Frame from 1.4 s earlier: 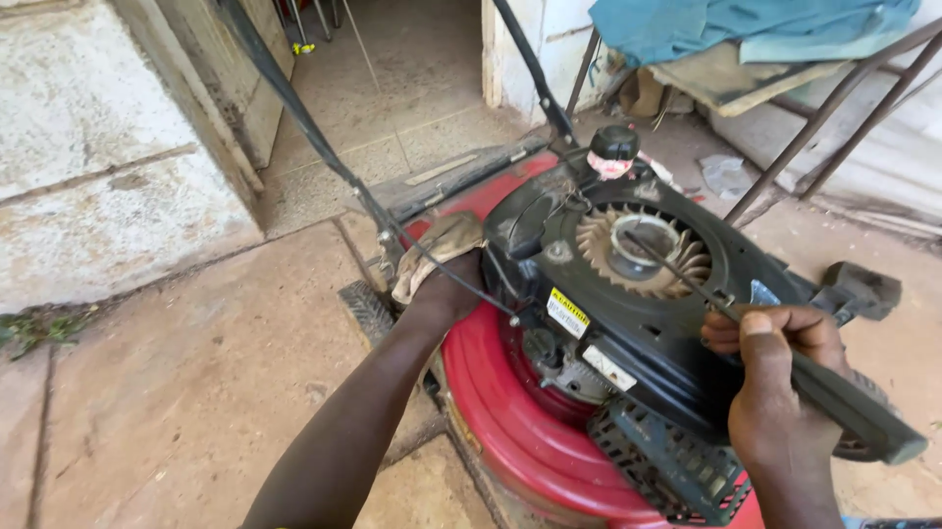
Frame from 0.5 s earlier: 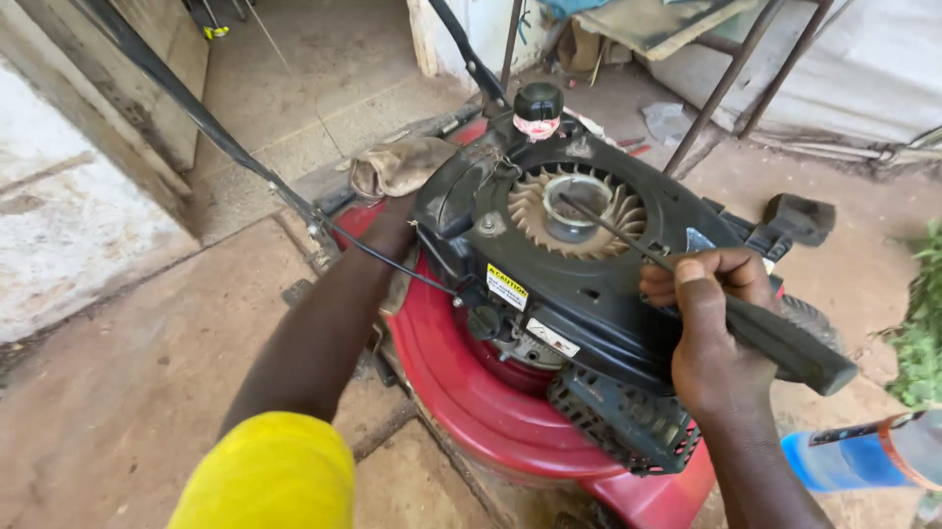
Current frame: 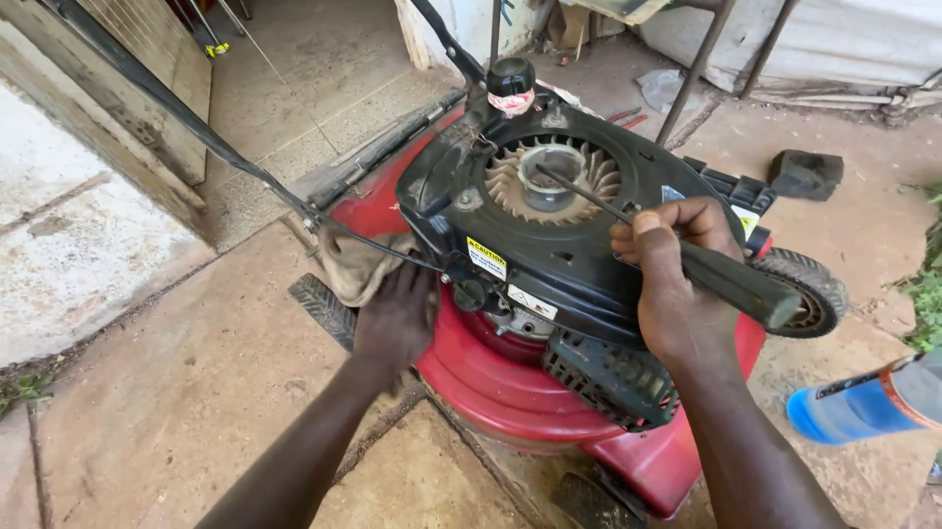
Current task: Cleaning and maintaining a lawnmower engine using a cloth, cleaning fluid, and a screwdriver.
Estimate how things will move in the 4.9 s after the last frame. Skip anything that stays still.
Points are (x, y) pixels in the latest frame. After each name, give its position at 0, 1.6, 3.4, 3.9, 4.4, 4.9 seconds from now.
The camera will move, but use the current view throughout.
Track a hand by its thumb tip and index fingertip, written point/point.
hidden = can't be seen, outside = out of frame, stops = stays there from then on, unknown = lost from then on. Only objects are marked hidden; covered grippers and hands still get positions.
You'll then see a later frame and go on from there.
dirty beige cloth: (353, 264) (398, 306) (399, 321) (420, 314) (434, 333) (385, 297)
left hand: (431, 293)/(430, 265) (482, 346)/(475, 338) (481, 314)/(482, 313) (491, 342)/(458, 335) (480, 383)/(433, 348) (417, 309)/(373, 299)

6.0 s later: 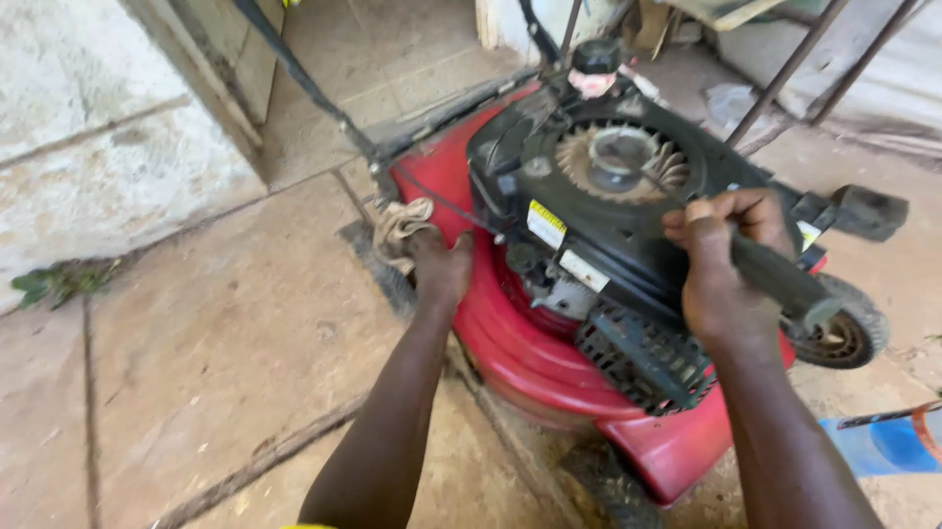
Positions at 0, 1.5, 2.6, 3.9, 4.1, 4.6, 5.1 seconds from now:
dirty beige cloth: (402, 231) (538, 441) (552, 377) (570, 387) (571, 380) stops
long dark-handled screwdriver: (724, 240) (714, 230) outside (576, 480) (600, 524) (586, 512) outside
left hand: (477, 243)/(444, 244) (593, 424)/(585, 413) (568, 425)/(592, 413) (559, 415)/(559, 387) (578, 441)/(590, 409) (579, 427)/(584, 387) (567, 417)/(583, 391)
right hand: (711, 215)/(718, 215) (705, 206)/(710, 206) outside (572, 487)/(577, 474) (589, 512)/(594, 491) (586, 501)/(589, 489) outside/(583, 505)

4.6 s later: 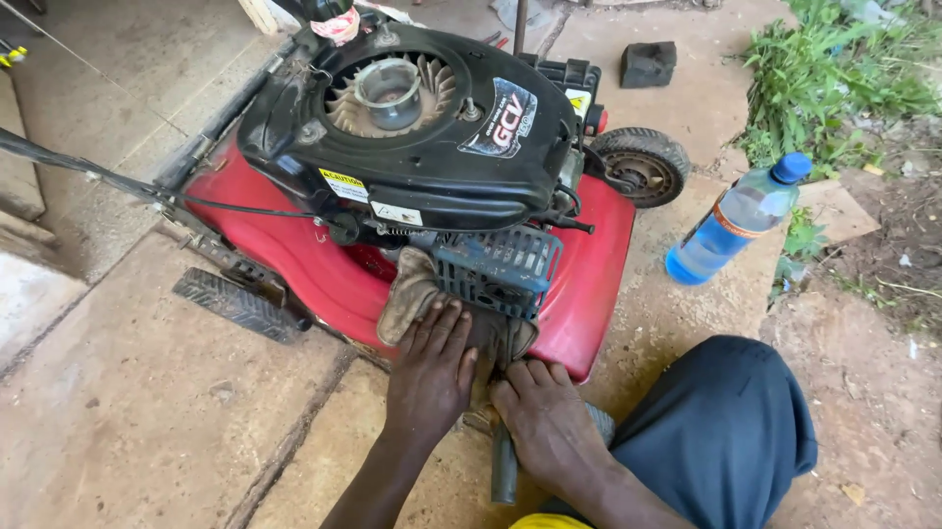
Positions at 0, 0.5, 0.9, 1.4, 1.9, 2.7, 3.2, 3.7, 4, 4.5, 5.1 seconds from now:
dirty beige cloth: (453, 309) (455, 313) (437, 318) (443, 318) (424, 301) (443, 336) (429, 304) (404, 317) (401, 309) (413, 300) (408, 289)
long dark-handled screwdriver: (503, 419) (516, 430) (509, 424) (495, 422) (524, 433) (551, 436) (524, 430) (457, 328) (450, 332) (456, 388) (445, 362)
left hand: (471, 352)/(462, 315) (461, 349)/(463, 319) (464, 341)/(454, 302) (437, 327)/(422, 295) (470, 350)/(463, 316) (443, 298)/(431, 293) (441, 311)/(419, 288) (384, 290)/(359, 272) (393, 296)/(382, 280) (402, 315)/(382, 259) (410, 295)/(408, 268)
right hand: (499, 410)/(499, 399) (491, 438)/(492, 415) (501, 426)/(491, 392) (481, 423)/(471, 392) (514, 423)/(509, 401) (549, 465)/(551, 455) (513, 440)/(512, 418) (438, 337)/(430, 321) (440, 348)/(431, 328) (438, 391)/(430, 366) (431, 364)/(425, 345)

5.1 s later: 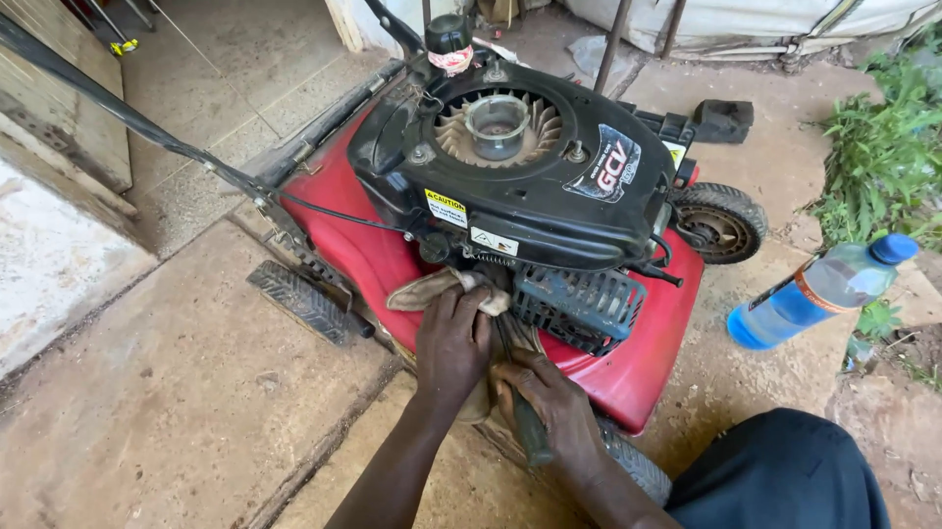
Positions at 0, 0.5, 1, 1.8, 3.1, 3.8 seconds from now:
dirty beige cloth: (483, 312) (479, 305) (480, 290) (467, 313) (489, 337) (501, 339)
long dark-handled screwdriver: (517, 391) (527, 388) (497, 392) (515, 368) (574, 424) (573, 417)
left hand: (484, 317)/(486, 290) (494, 335)/(487, 298) (504, 313)/(498, 276) (440, 319)/(424, 308) (449, 277)/(445, 265) (464, 277)/(446, 275)
right hand: (502, 391)/(499, 371) (507, 395)/(501, 382) (478, 394)/(482, 373) (502, 391)/(500, 369) (556, 454)/(559, 427) (551, 443)/(558, 421)

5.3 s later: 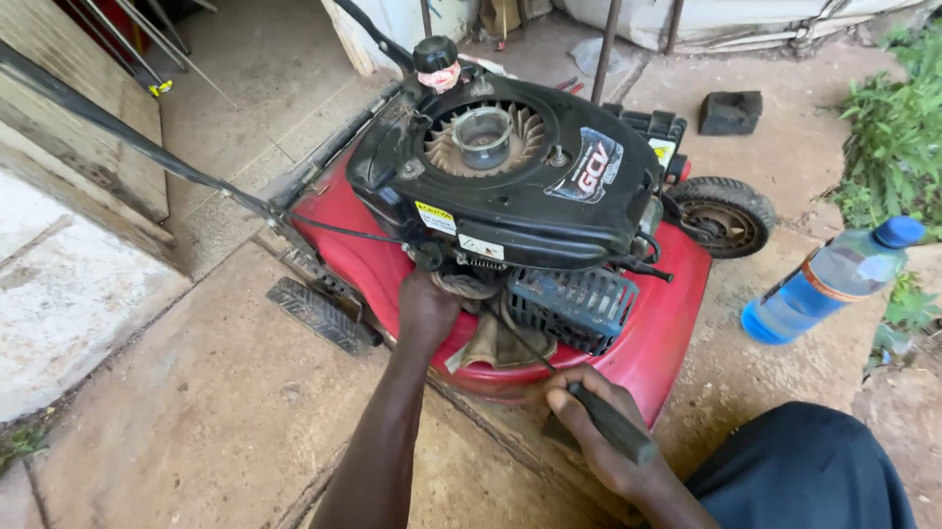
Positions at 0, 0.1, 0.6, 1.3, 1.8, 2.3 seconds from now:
dirty beige cloth: (493, 326) (492, 318) (482, 302) (467, 301) (483, 295) (484, 299)
long dark-handled screwdriver: (571, 384) (580, 397) (611, 432) (610, 436) (603, 442) (596, 440)
left hand: (450, 293)/(449, 272) (449, 292)/(448, 269) (450, 279)/(427, 250) (421, 276)/(411, 250) (456, 248)/(417, 223) (464, 251)/(445, 226)
right hand: (555, 403)/(544, 398) (570, 417)/(559, 415) (603, 451)/(595, 443) (601, 461)/(594, 450) (593, 466)/(592, 453) (592, 469)/(588, 456)

